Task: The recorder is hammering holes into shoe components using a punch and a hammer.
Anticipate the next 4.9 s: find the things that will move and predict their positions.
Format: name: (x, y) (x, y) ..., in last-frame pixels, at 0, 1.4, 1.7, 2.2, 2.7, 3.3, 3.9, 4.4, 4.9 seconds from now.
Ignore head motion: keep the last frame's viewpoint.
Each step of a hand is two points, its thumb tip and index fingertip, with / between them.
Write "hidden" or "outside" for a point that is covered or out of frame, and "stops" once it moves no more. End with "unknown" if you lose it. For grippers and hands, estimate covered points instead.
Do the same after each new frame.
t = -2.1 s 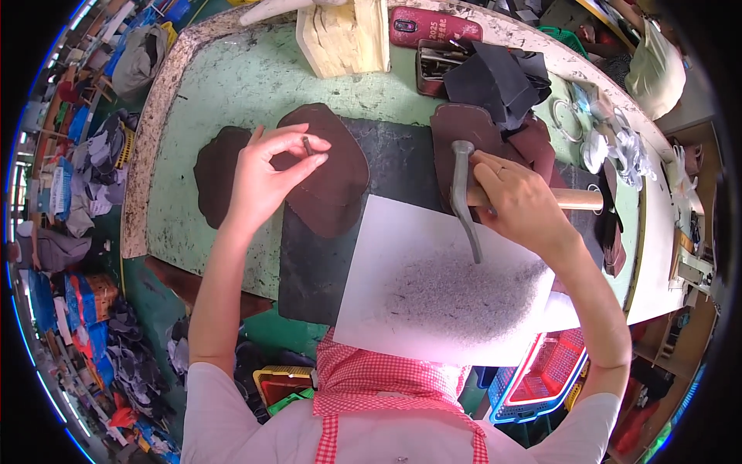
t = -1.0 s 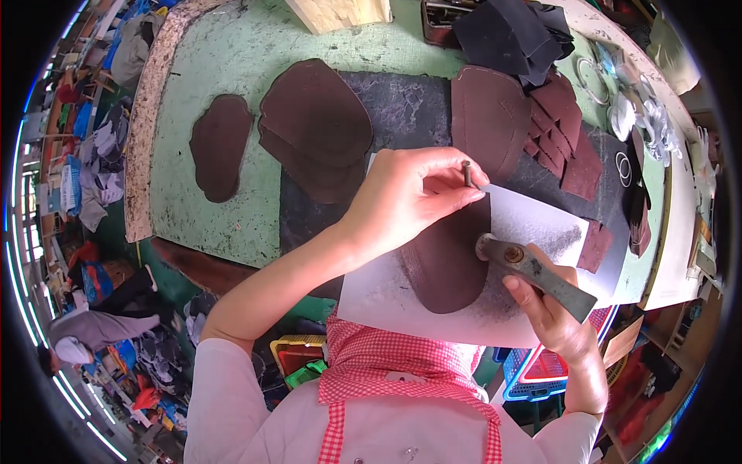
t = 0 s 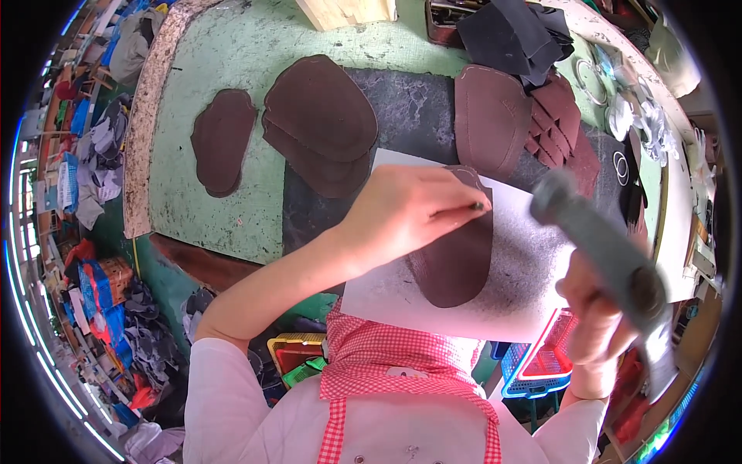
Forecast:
wooden-handled hammer: (620, 284) (535, 286) stops
stack of brown leather shoe pieces: (492, 121) (492, 121) (483, 122) (512, 129) (524, 140) (570, 143) (628, 133) stops
bunch of small reddish-brown leather pieces: (553, 121) (534, 116) (545, 142) (555, 141) (573, 120) (561, 154) (631, 141) stops
bunch of black fabric pieces: (510, 35) (510, 35) (510, 35) (510, 35) (510, 35) (510, 35) (510, 35) (490, 40) (488, 48)
left hand: (464, 211)/(479, 198) (435, 75)/(415, 84) (466, 101)/(460, 82) (498, 123)/(491, 97) (509, 131)/(505, 107) (561, 149)/(562, 129) (453, 31)/(430, 16) (456, 29)/(429, 10) (463, 38)/(439, 16)
right hand: (549, 263)/(565, 242) (546, 137)/(566, 115) (566, 174)/(585, 131) (573, 168)/(572, 141) (594, 133)/(605, 111) (575, 179)/(597, 149) (588, 90)/(586, 84) (508, 65)/(518, 68) (514, 41)/(518, 55)

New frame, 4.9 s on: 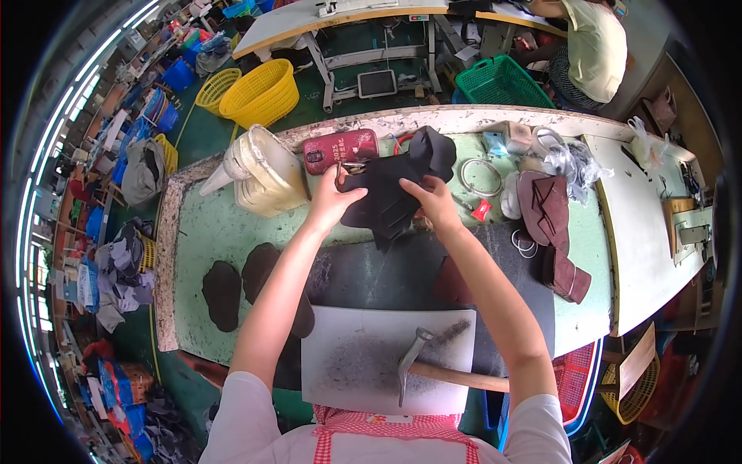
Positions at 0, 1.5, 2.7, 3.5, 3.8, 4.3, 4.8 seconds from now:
bunch of black fabric pieces: (384, 195) (459, 148) stops
cream glue pot with spout: (264, 172) (264, 172) (264, 172) (220, 175) stops
left hand: (365, 192)/(344, 181) (349, 206)/(347, 200) (260, 212)/(229, 179) (231, 197)/(211, 178) (230, 227)/(214, 214) (355, 197)/(361, 170) (349, 186)/(363, 169)
right hand: (404, 178)/(423, 178) (387, 175)/(386, 169) (379, 188)/(375, 180) (390, 180)/(389, 175) (397, 192)/(401, 186) (385, 172)/(389, 163) (398, 189)/(400, 181)

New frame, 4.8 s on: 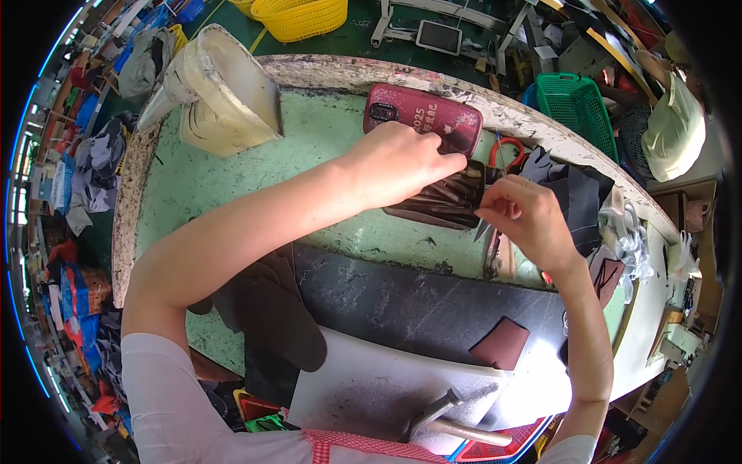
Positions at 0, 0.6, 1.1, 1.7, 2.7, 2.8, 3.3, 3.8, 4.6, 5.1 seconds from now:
bunch of metal punches: hidden (445, 186) (461, 138) (456, 140) (394, 140) (399, 139) (411, 137) (435, 139) hidden hidden
brass-tipped metal tool: hidden hidden hidden hidden hidden hidden (473, 183) (493, 197) hidden hidden
slim steel punch: hidden hidden hidden hidden hidden hidden hidden (430, 124) (213, 278) (222, 293)
pile of large brown leather shoe pieces: (270, 306) (270, 306) (270, 306) (270, 306) (270, 306) (270, 306) (270, 306) (270, 306) (270, 306) (274, 275)
left hand: (415, 175)/(445, 161) (424, 169)/(443, 148) (442, 148)/(431, 147) (449, 155)/(439, 153) (386, 155)/(399, 149) (388, 158)/(400, 150) (402, 152)/(412, 150) (430, 150)/(438, 146) (210, 289)/(218, 304) (235, 308)/(236, 307)
right hand: (485, 214)/(493, 205) (486, 221)/(486, 214) (469, 190)/(470, 178) (499, 181)/(497, 172) (473, 185)/(473, 182) (478, 192)/(477, 186) (483, 188)/(481, 168) (524, 191)/(532, 175) (334, 313)/(350, 279) (319, 273)/(343, 236)

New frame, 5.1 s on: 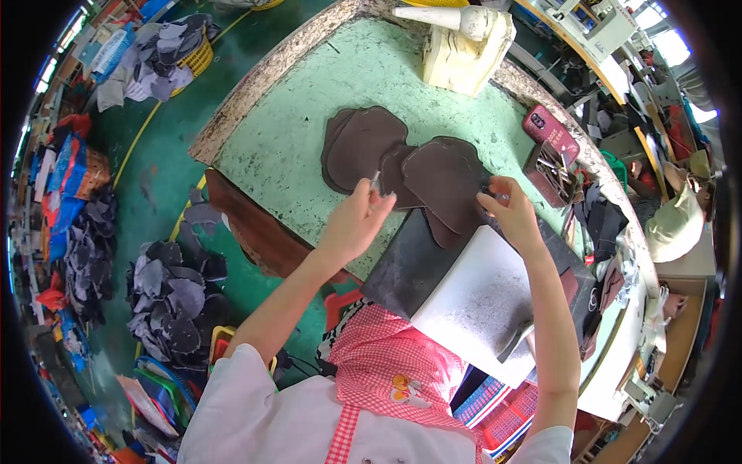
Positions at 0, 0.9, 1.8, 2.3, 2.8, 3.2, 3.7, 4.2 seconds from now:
slim steel punch: (374, 183) (570, 168) (539, 186) (504, 200) (525, 258) (500, 283) (507, 222) (523, 221)
pile of large brown leather shoe pieces: (441, 186) (557, 224) (538, 234) stops
small clear plastic box: hidden hidden (629, 238) (634, 236) (592, 250) (598, 255) (597, 254) (586, 259)
left hand: (392, 200)/(374, 204) (544, 192)/(556, 181) (540, 194)/(530, 195) (504, 221)/(493, 208) (519, 266)/(513, 276) (508, 289)/(494, 285) (499, 226)/(492, 238) (517, 233)/(515, 231)
right hand: (479, 197)/(497, 180) (556, 311)/(558, 306) (630, 242)/(640, 239) (634, 240)/(649, 243) (581, 272)/(597, 252) (543, 332)/(542, 332) (586, 251)/(605, 237) (569, 288)/(592, 268)

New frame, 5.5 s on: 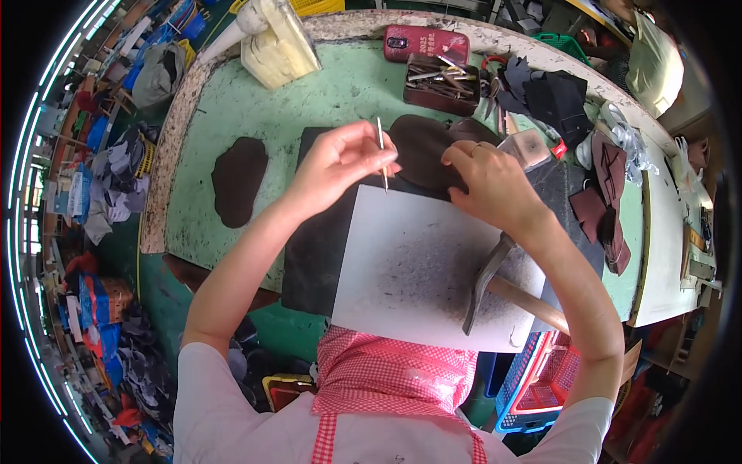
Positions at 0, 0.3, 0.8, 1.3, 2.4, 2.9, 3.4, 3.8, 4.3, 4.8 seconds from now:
wooden-handled hammer: (510, 292) (510, 292) (511, 292) (548, 294) (525, 318) (543, 301) (561, 283) (557, 288) (566, 311) (610, 300)
slim steel punch: (381, 153) (405, 151) (446, 150) (478, 152) (471, 244) (476, 245) (472, 245) (470, 244) (479, 278) (478, 273)
brown leather shoe piece: (431, 153) (439, 151) (431, 232) stops
left hand: (388, 152)/(390, 151) (403, 348)/(406, 339) (458, 160)/(462, 154) (484, 167)/(488, 156) (470, 265)/(475, 253) (474, 266)/(472, 257) (470, 261)/(475, 256) (467, 263)/(469, 258) (466, 282)/(468, 273) (464, 277)/(469, 267)
right hand: (458, 185)/(451, 157) (488, 168)/(470, 142) (509, 306)/(520, 282) (534, 309)/(541, 294) (507, 331)/(517, 325) (530, 319)/(529, 303) (543, 305)/(542, 278) (542, 311)/(538, 292) (533, 324)/(534, 305) (562, 325)/(569, 290)

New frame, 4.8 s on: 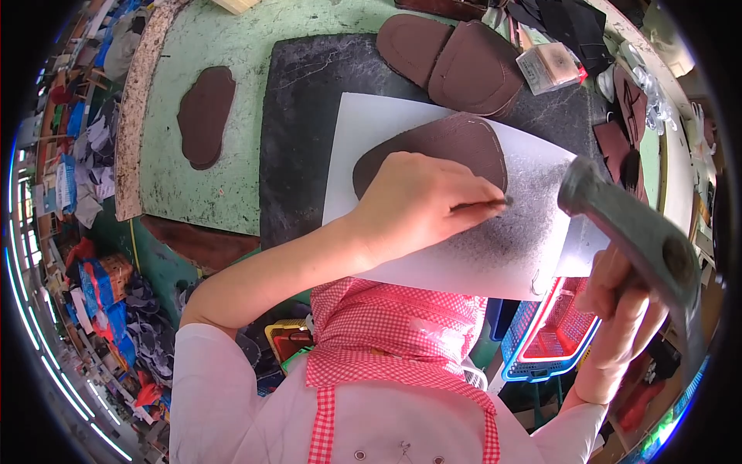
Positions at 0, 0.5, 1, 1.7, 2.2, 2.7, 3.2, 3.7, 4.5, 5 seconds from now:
wooden-handled hammer: (655, 255) (618, 226) (600, 224) (651, 241) (647, 273) (604, 260) (545, 229) (575, 224) (540, 233) (559, 227)
slim steel punch: (496, 203) (475, 179) (464, 171) (469, 194) (482, 210) (474, 215) (449, 208) (439, 174) (432, 210) (420, 180)
left hand: (479, 208)/(484, 195) (471, 204)/(475, 194) (465, 195)/(471, 189) (458, 212)/(462, 199) (456, 215)/(466, 202) (447, 212)/(456, 201) (440, 212)/(443, 201) (432, 203)/(436, 192) (424, 211)/(428, 200) (414, 210)/(418, 198)
right hand: (600, 278)/(606, 233) (590, 271)/(581, 225) (577, 257)/(570, 222) (636, 291)/(589, 252) (571, 308)/(581, 249) (596, 311)/(574, 244) (517, 267)/(518, 231) (550, 261)/(546, 207) (513, 271)/(519, 241) (521, 263)/(540, 191)

